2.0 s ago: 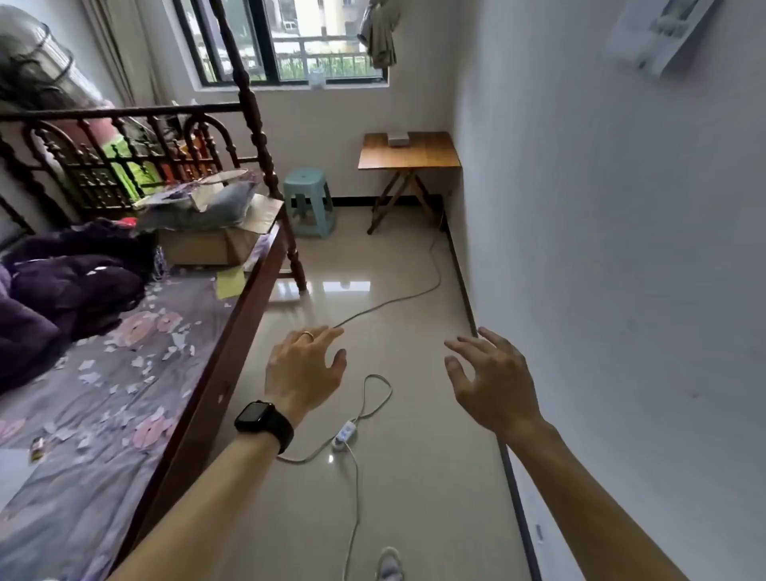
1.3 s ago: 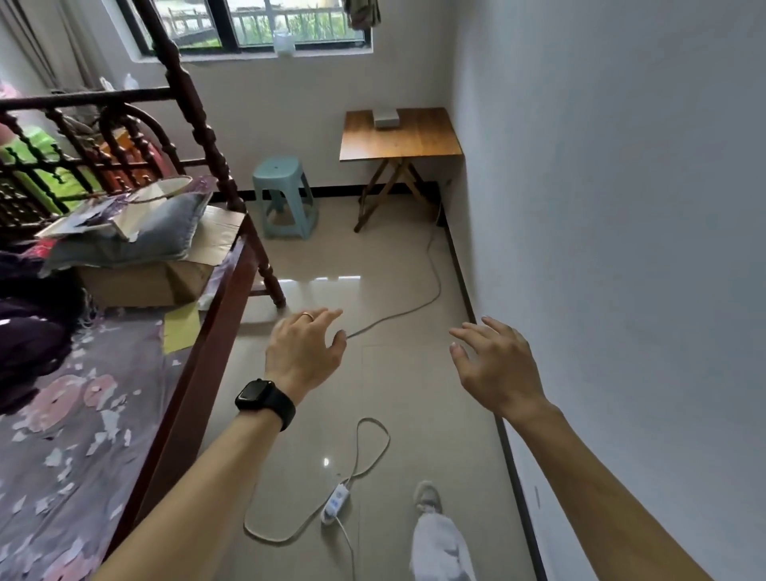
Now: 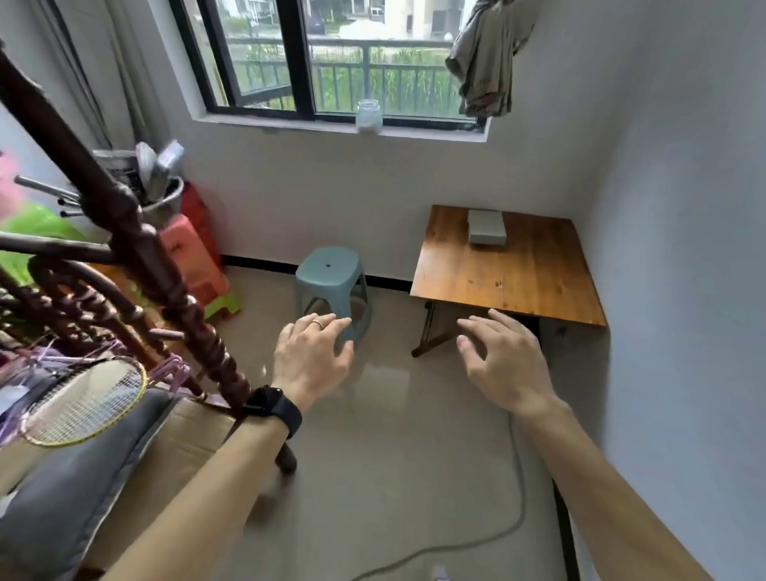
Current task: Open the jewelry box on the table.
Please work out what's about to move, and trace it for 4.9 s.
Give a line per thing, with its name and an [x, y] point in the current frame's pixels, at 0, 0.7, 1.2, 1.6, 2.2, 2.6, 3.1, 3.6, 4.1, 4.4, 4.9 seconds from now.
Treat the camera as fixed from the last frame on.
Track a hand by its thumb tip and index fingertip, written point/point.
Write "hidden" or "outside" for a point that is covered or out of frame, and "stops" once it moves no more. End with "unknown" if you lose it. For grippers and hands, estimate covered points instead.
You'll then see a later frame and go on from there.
grey jewelry box: [486, 226] [486, 226] [486, 226] [486, 226] [486, 226] [486, 226] [485, 227] [465, 229] [445, 231] stops
left hand: [349, 341]/[346, 317] [345, 194]/[343, 183] [378, 143]/[383, 136] [427, 151]/[434, 148] [458, 186]/[465, 188] [475, 201]/[482, 205] [479, 217]/[486, 217] [459, 217]/[467, 218] [437, 222]/[450, 220] stops
right hand: [463, 336]/[460, 320] [412, 187]/[411, 184] [428, 153]/[431, 152] [458, 164]/[463, 167] [469, 201]/[473, 208] [476, 216]/[481, 219] [477, 229]/[484, 231] [454, 233]/[464, 235] [427, 230]/[444, 235] [429, 232]/[443, 237] [428, 238]/[442, 239]

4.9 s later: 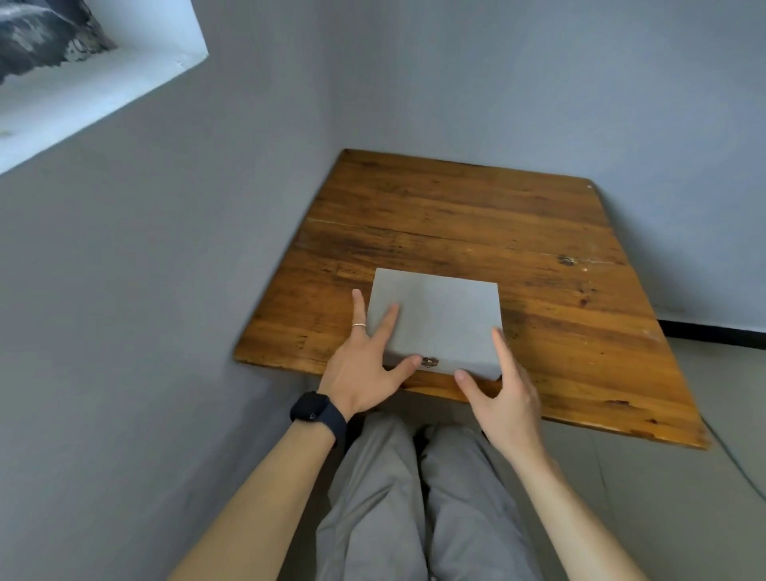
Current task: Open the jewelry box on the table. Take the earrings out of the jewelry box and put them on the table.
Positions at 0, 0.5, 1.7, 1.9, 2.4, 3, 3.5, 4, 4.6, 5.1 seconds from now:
grey jewelry box: [434, 321] [441, 323] [457, 244] stops
turquoise feather earring: hidden hidden [426, 202] [426, 202] [426, 202] [426, 202] [426, 203] [432, 179] [462, 301] [455, 369]
turquoise feather earring: hidden hidden [433, 205] [433, 205] [433, 205] [433, 205] [432, 204] [441, 179] [469, 303] [464, 367]
left hand: [417, 353]/[394, 301] [416, 286]/[382, 256] [422, 163]/[408, 163] [421, 163]/[409, 163] [405, 272]/[393, 248] [408, 275]/[393, 253] [409, 273]/[394, 258] [409, 272]/[395, 256] [472, 299]/[454, 272] [460, 328]/[470, 321]
right hand: [459, 376]/[498, 329] [468, 370]/[507, 333] [490, 309]/[514, 287] [490, 306]/[516, 285] [485, 298]/[508, 277] [430, 174]/[440, 182] [425, 179]/[427, 188] [440, 150]/[440, 154] [473, 272]/[469, 270] [475, 325]/[469, 321]

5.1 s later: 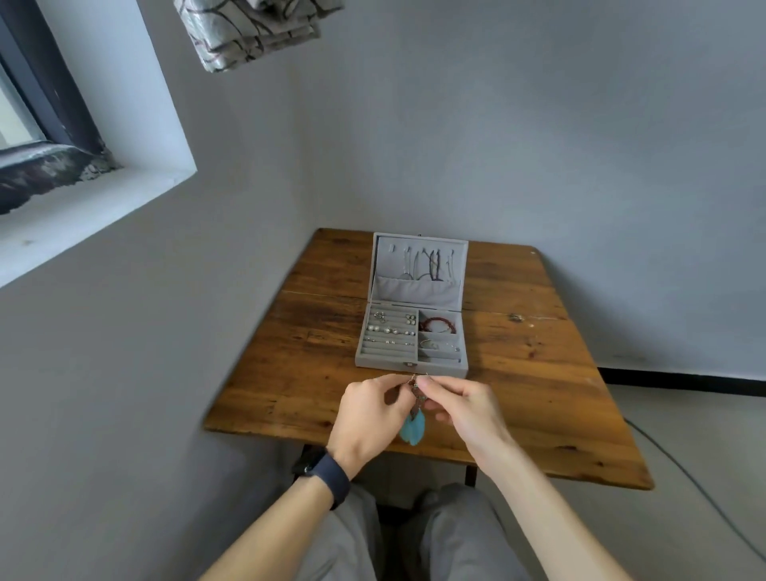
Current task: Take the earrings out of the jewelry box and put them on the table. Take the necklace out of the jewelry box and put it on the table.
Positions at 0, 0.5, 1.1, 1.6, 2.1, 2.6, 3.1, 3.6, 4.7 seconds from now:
turquoise feather earring: [409, 422] [382, 419] [279, 453] [264, 452] [278, 414] [284, 406] [283, 404] [283, 395] [283, 395]
turquoise feather earring: [418, 419] [417, 411] [333, 448] [295, 449] [309, 412] [310, 407] [307, 407] stops
left hand: [409, 382]/[418, 375] [387, 388]/[394, 389] [277, 407]/[286, 412] [263, 412]/[267, 414] [286, 370]/[287, 369] [282, 376]/[284, 371] [279, 378]/[286, 370] [276, 374]/[281, 361] [381, 262]/[371, 226]
right hand: [421, 378]/[417, 375] [435, 384]/[426, 383] [324, 421]/[330, 416] [280, 418]/[288, 416] [299, 371]/[306, 371] [300, 374]/[311, 365] [298, 374]/[305, 360] [314, 374]/[312, 356] [416, 264]/[419, 260]

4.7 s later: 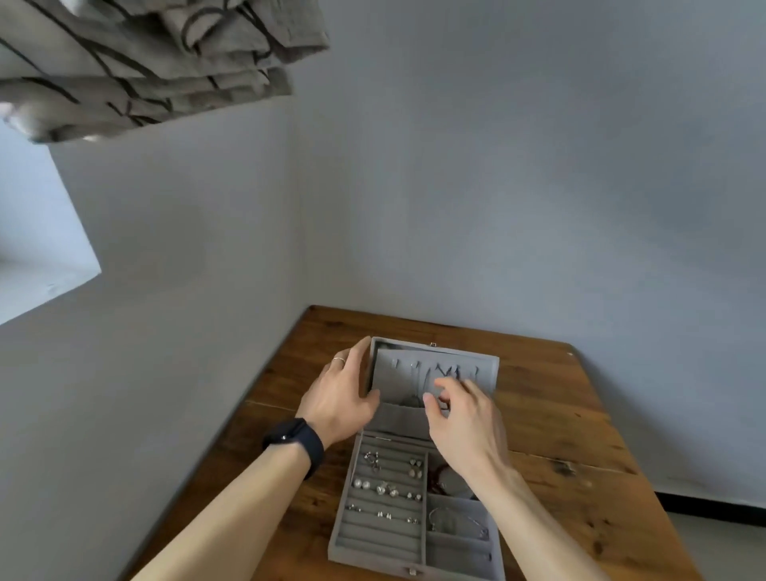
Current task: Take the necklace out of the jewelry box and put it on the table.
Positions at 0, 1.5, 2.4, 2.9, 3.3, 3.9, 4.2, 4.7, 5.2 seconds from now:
silver chain pendant necklace: [414, 379] [449, 396] outside outside outside outside outside outside outside
left hand: [379, 387]/[368, 333] [442, 334]/[447, 310] outside [332, 547]/[351, 557] [389, 546]/[391, 526] [524, 550]/[531, 547] [579, 518]/[586, 522] [575, 520]/[583, 525] [581, 524]/[582, 521]
right hand: [428, 395]/[432, 386] [474, 314]/[482, 326] outside outside outside outside outside outside outside

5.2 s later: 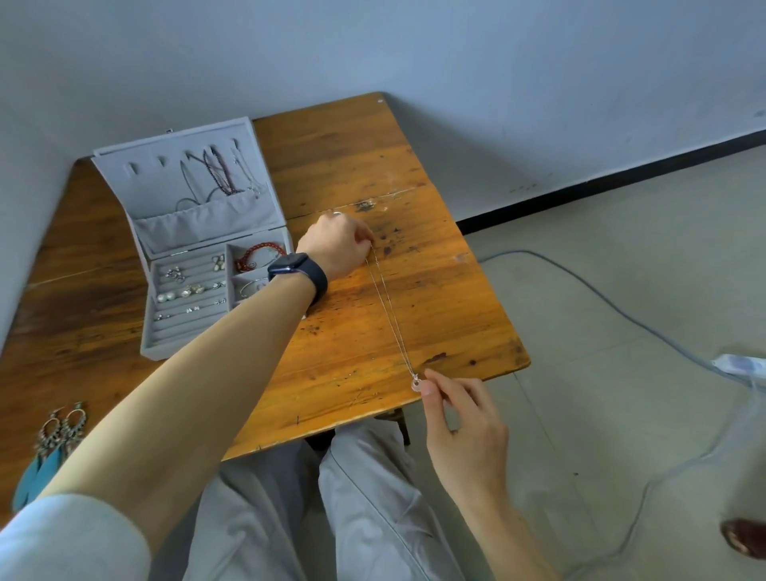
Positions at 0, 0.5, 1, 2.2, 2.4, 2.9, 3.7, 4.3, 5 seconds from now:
silver chain pendant necklace: [393, 314] [413, 288] stops
brown cord necklace with white disc pendant: [190, 183] [190, 183] [190, 183] [185, 183] [183, 180] [112, 125] [79, 234] [79, 366] [247, 425]
left hand: [365, 238]/[373, 237] [322, 294]/[328, 266] [173, 307]/[171, 265] [137, 207]/[103, 171] [136, 209]/[103, 171] [119, 194]/[74, 151] [119, 259]/[120, 256] outside [135, 316]/[145, 327]
right hand: [429, 387]/[424, 374] [408, 364]/[403, 338] [270, 277]/[262, 247] [185, 160]/[195, 156] [181, 148]/[200, 149] [101, 55]/[104, 56] outside/[32, 110] [161, 429]/[176, 464] [345, 482]/[313, 486]

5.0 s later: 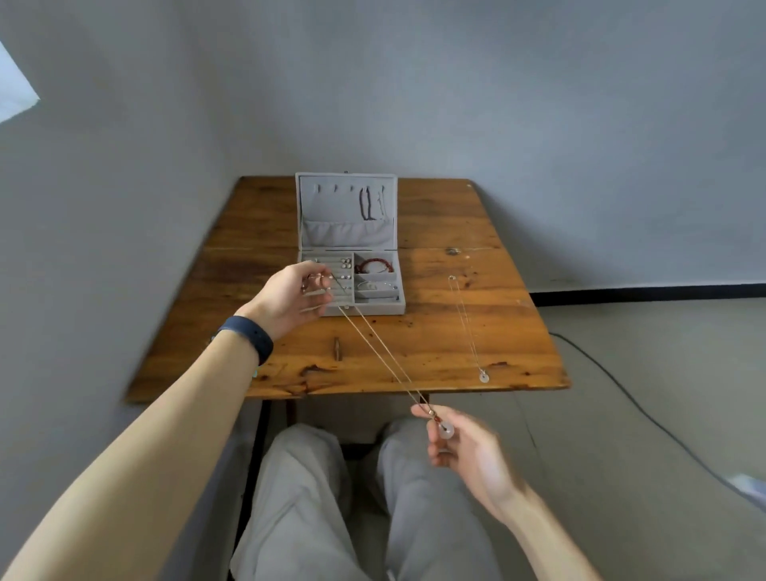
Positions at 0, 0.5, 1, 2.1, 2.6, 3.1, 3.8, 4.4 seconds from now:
brown cord necklace with white disc pendant: [383, 353] [429, 352] [481, 311] [477, 320] [480, 312] [466, 275] stops
left hand: [326, 270]/[331, 277] [377, 276]/[374, 288] [460, 227]/[454, 225] [466, 249]/[460, 248] [458, 246]/[454, 236] [417, 290]/[419, 265] [311, 231]/[307, 202] [304, 213]/[291, 190]
right hand: [439, 411]/[413, 412] [498, 441]/[492, 437] [511, 397]/[512, 391] [498, 375]/[504, 374] [515, 371]/[514, 370] [470, 318]/[463, 306] [381, 218]/[376, 209] [367, 197]/[359, 188]

